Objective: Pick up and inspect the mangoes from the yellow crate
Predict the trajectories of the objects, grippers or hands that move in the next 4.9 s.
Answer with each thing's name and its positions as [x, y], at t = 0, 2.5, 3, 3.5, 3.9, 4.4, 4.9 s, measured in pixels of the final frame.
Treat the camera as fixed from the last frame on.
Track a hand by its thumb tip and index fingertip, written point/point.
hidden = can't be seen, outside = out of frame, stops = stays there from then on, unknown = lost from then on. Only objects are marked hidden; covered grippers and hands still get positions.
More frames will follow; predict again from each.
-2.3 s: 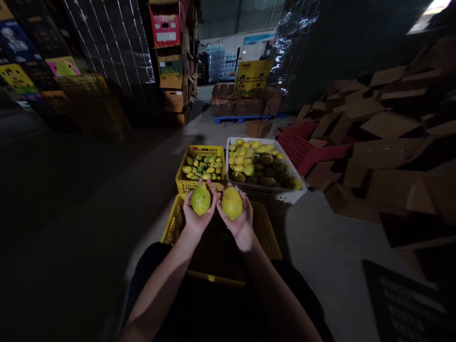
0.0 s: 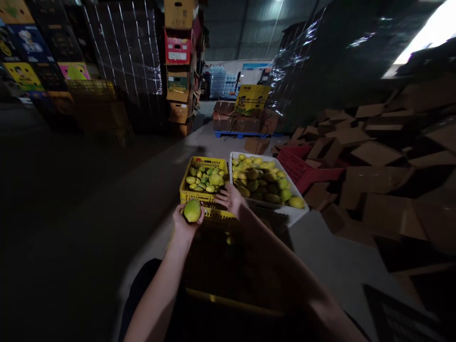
small yellow mango: hidden hidden hidden hidden [250, 225] [283, 230] [295, 230]
right hand: [226, 187]/[224, 189] [275, 222]/[278, 220] [282, 226]/[283, 225] [282, 227]/[284, 226] [273, 221]/[269, 223] [286, 222]/[284, 222] [300, 223]/[297, 223]

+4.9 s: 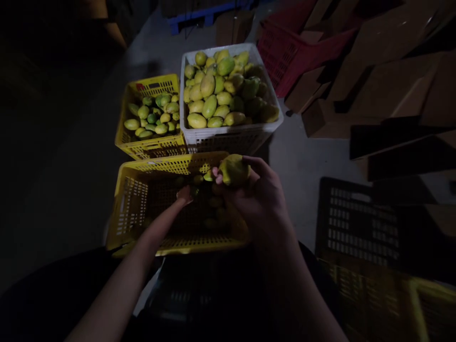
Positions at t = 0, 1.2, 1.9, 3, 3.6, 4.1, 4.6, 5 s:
small yellow mango: [234, 170] [157, 198] [138, 189] hidden [153, 181] [138, 184] [153, 196] [148, 208]
round green mango: hidden [90, 198] [70, 202] [110, 186] [120, 177] [101, 189] [120, 189] [97, 207]
left hand: [196, 197]/[193, 187] [110, 198]/[48, 188] [98, 207]/[48, 212] [91, 170]/[118, 166] [99, 173]/[127, 163] [84, 172]/[102, 170] [104, 175]/[115, 171] [88, 183]/[93, 186]
right hand: [241, 156]/[238, 158] [144, 213]/[173, 185] [128, 203]/[148, 178] unknown

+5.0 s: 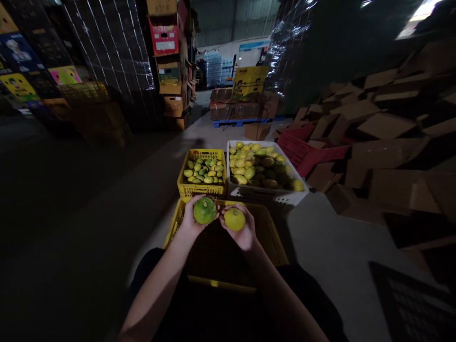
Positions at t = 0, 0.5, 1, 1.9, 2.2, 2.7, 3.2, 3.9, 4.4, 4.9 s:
small yellow mango: [234, 219] [235, 218] [230, 208] [233, 207] [227, 208] [234, 202] [236, 201] [236, 214] [232, 224] [209, 210]
round green mango: [204, 211] [203, 206] [203, 202] [205, 201] [211, 201] [211, 194] [216, 195] [198, 201] [196, 212] [164, 205]
right hand: [236, 204]/[228, 209] [238, 203]/[231, 205] [234, 201]/[230, 199] [243, 200]/[227, 206] [235, 199]/[222, 207] [227, 207]/[245, 195] [228, 209]/[247, 202] [240, 207]/[230, 205] [229, 214]/[225, 215] [210, 203]/[212, 202]

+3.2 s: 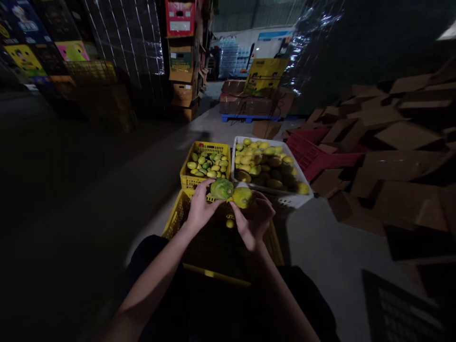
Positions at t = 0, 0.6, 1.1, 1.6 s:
small yellow mango: [242, 197] [239, 210] [233, 219] [212, 203]
round green mango: [222, 189] [202, 194] [199, 204] [167, 194]
left hand: [224, 199]/[212, 181] [197, 178]/[211, 178] [194, 192]/[201, 188] [163, 185]/[172, 182]
right hand: [233, 204]/[253, 200] [244, 204]/[234, 201] [231, 209]/[227, 210] [213, 197]/[215, 195]

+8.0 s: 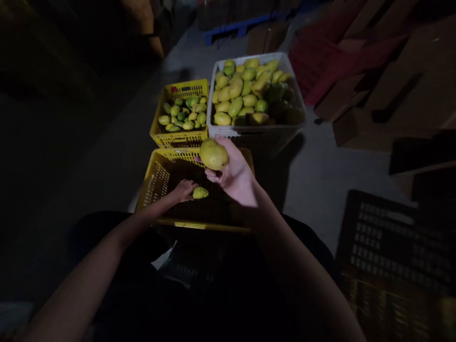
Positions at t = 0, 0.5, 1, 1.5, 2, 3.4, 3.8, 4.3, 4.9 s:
smooth yellow mango: [214, 155] [206, 154] [190, 145] [182, 149] [179, 158] [157, 144] [150, 151] [157, 148] [173, 159]
bumpy yellow-green mango: [200, 193] [165, 158] [163, 145] [163, 149] [165, 152] [160, 168] [186, 147] [187, 146] [192, 160]
left hand: [199, 197]/[201, 187] [165, 174]/[166, 156] [174, 160]/[155, 137] [172, 161]/[152, 140] [152, 141]/[176, 146] [157, 162]/[164, 147] [162, 166]/[151, 137] [167, 163]/[164, 136] [163, 142]/[180, 164]
right hand: [212, 136]/[211, 144] [192, 171]/[206, 141] [187, 154]/[193, 125] [183, 157]/[182, 132] [175, 151]/[183, 140] [155, 177]/[154, 153] [175, 154]/[184, 131] [173, 154]/[188, 135] [194, 143]/[185, 154]

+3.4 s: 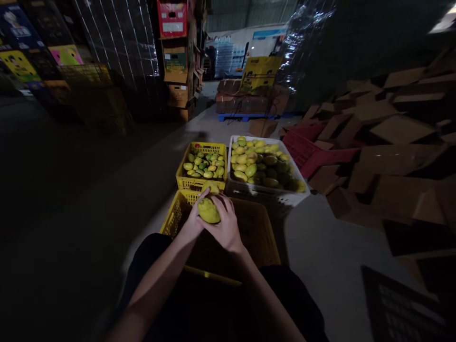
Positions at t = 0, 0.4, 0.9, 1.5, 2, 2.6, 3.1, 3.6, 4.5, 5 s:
smooth yellow mango: [211, 190] [209, 195] [214, 194] [215, 204] [212, 201] [210, 199] [207, 199] [200, 215] [204, 200] [206, 199]
bumpy yellow-green mango: [209, 210] [238, 198] [238, 197] [236, 208] [241, 207] [233, 208] [236, 204] [234, 222] [239, 206] [232, 207]
left hand: [212, 204]/[211, 193] [218, 210]/[210, 184] [224, 208]/[218, 185] [209, 188]/[221, 210] [208, 189]/[215, 191] [205, 194]/[214, 192] [201, 188]/[210, 187] [199, 192]/[208, 203] [201, 189]/[212, 189] [201, 189]/[206, 186]
right hand: [202, 216]/[207, 196] [226, 202]/[239, 187] [227, 201]/[239, 190] [238, 196]/[230, 202] [247, 195]/[239, 196] [237, 200]/[231, 199] [243, 195]/[235, 193] [241, 212]/[227, 209] [244, 197]/[235, 194] [237, 198]/[232, 194]

